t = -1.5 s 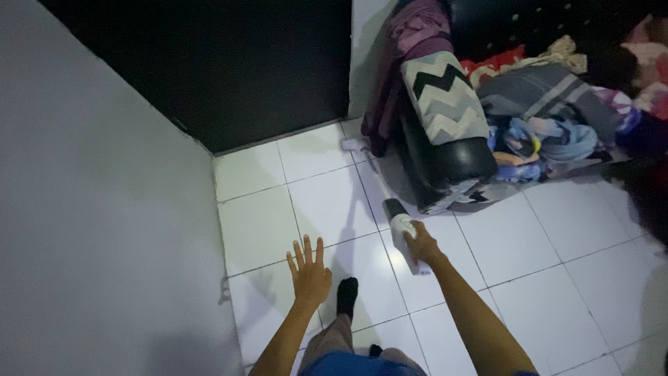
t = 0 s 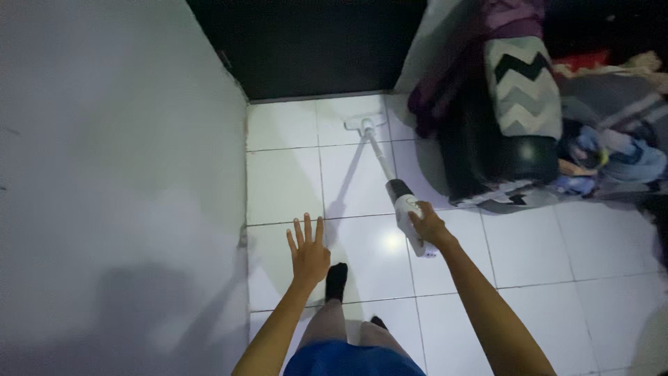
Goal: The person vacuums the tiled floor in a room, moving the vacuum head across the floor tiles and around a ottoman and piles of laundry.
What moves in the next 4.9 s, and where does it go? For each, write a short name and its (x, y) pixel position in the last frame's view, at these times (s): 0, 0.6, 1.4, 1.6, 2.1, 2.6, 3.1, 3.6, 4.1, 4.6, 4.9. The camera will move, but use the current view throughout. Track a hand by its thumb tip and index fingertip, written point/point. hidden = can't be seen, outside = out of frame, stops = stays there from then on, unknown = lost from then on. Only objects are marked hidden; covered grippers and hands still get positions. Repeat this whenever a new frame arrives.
white stick vacuum cleaner: (397, 189) (381, 169) (381, 253) (389, 272) (369, 237) (296, 194) (264, 196) (285, 243) (333, 335) outside outside
left hand: (323, 250)/(318, 218) (308, 254)/(298, 224) (344, 294)/(336, 261) (345, 304)/(338, 270) (322, 306)/(311, 274) (253, 295)/(235, 267) (227, 297)/(211, 267) (252, 295)/(241, 265) (299, 372)/(286, 338) outside outside
right hand: (408, 214)/(417, 202) (392, 190)/(402, 180) (406, 286)/(410, 269) (418, 309)/(422, 291) (391, 270)/(394, 250) (310, 217)/(318, 201) (281, 224)/(291, 208) (305, 280)/(313, 261) outside/(365, 353) outside outside

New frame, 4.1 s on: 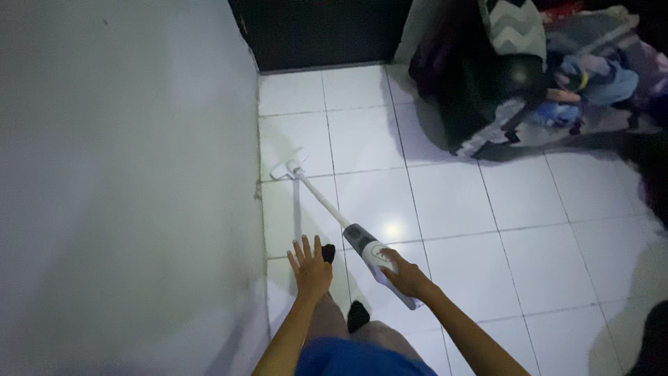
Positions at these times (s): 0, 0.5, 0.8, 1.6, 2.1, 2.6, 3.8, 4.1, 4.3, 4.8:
white stick vacuum cleaner: (356, 235) (379, 311) (360, 283) (371, 357) outside outside (405, 337) (410, 372) (409, 375) (433, 302)
left hand: (326, 266)/(314, 237) (339, 313)/(326, 284) (327, 320)/(316, 289) (335, 373)/(330, 339) outside outside (348, 341)/(352, 308) (346, 344)/(353, 313) (347, 347)/(353, 317) (357, 304)/(362, 273)
right hand: (382, 270)/(384, 251) (412, 357)/(411, 332) (382, 318)/(387, 296) outside/(403, 375) outside outside outside/(436, 367) outside outside (445, 336)/(456, 328)

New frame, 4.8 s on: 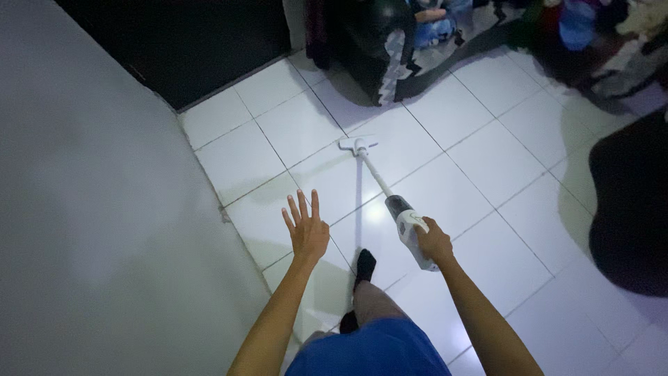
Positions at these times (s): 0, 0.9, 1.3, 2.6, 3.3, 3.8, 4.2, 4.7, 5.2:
white stick vacuum cleaner: (396, 205) (421, 174) (429, 219) (479, 148) (512, 100) (519, 79) (542, 69) (595, 49) (602, 53)
left hand: (322, 224)/(312, 192) (360, 161)/(362, 130) (363, 153)/(375, 124) (424, 89)/(439, 59) (480, 40)/(500, 12) (499, 3)/outside (509, 6)/outside (532, 4)/outside outside
right hand: (416, 226)/(425, 218) (442, 200)/(450, 197) (439, 256)/(450, 256) (481, 166)/(491, 175) (511, 112)/(520, 124) (516, 90)/(523, 103) (541, 80)/(546, 95) (596, 60)/(603, 71) (606, 66)/(612, 79)

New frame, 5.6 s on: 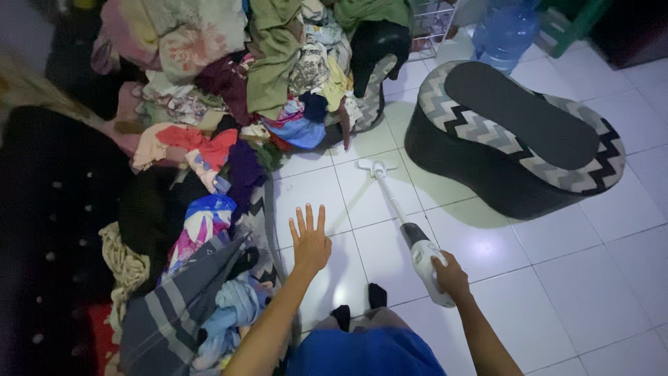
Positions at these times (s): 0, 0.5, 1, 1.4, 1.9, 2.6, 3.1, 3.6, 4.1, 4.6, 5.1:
white stick vacuum cleaner: (411, 233) (412, 199) (420, 159) (427, 168) (423, 126) (436, 140) (461, 196) (476, 250) (470, 295) (439, 226) (404, 195)
left hand: (326, 240)/(320, 206) (334, 225)/(327, 193) (367, 185)/(361, 154) (382, 169)/(380, 139) (372, 145)/(370, 115) (387, 160)/(379, 131) (423, 216)/(413, 187) (420, 247)/(411, 216) (398, 296)/(384, 266) (404, 292)/(385, 265) (394, 293)/(372, 270)
right hand: (433, 257)/(442, 251) (431, 218)/(436, 210) (438, 175)/(446, 169) (445, 190)/(452, 186) (439, 142)/(447, 139) (453, 160)/(459, 159) (491, 224)/(493, 217) (518, 279)/(516, 264) (520, 335)/(518, 316) (475, 243)/(473, 232) (430, 203)/(431, 197)

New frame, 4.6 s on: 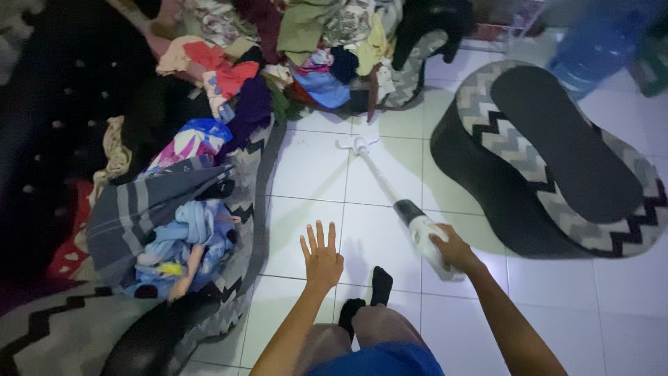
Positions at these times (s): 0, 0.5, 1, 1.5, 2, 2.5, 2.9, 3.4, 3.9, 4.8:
white stick vacuum cleaner: (405, 210) (384, 170) (384, 226) (360, 204) (346, 152) (363, 189) (403, 259) (422, 300) (375, 233) (378, 242)
left hand: (338, 256)/(329, 224) (327, 252)/(313, 223) (315, 266)/(304, 235) (308, 267)/(294, 238) (317, 258)/(295, 235) (323, 281)/(298, 258) (353, 338)/(327, 316) (369, 367)/(345, 341) (367, 329)/(340, 309) (366, 338)/(336, 321)
right hand: (433, 238)/(438, 228) (406, 185)/(412, 181) (417, 252)/(421, 241) (384, 225)/(391, 212) (364, 163)/(370, 152) (382, 201)/(386, 184) (436, 278)/(435, 259) (468, 322)/(462, 300) (409, 239)/(405, 222) (413, 242)/(407, 228)

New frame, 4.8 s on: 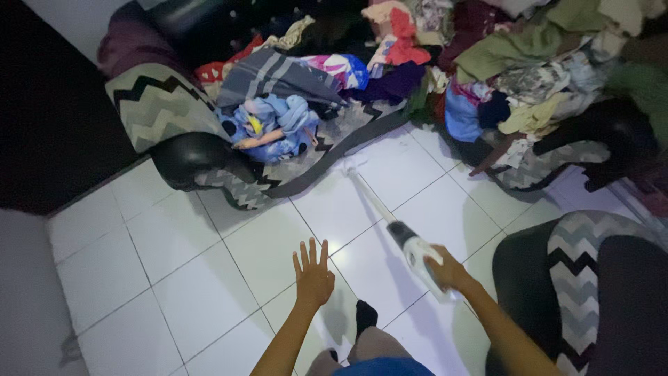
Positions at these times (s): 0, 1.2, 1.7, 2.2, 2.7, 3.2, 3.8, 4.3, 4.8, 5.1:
white stick vacuum cleaner: (399, 232) (347, 312) (403, 364) outside outside outside (475, 368) (492, 349) (523, 287) (531, 267)
left hand: (329, 274)/(322, 241) (274, 370)/(269, 335) outside/(339, 350) outside outside (395, 371)/(411, 335) (373, 336)/(387, 303) (359, 319)/(370, 285) (399, 288)/(407, 254) (415, 272)/(421, 238)
right hand: (425, 255)/(430, 245) (369, 347)/(377, 326) outside outside outside outside outside outside (537, 315)/(546, 317) (542, 294)/(552, 297)

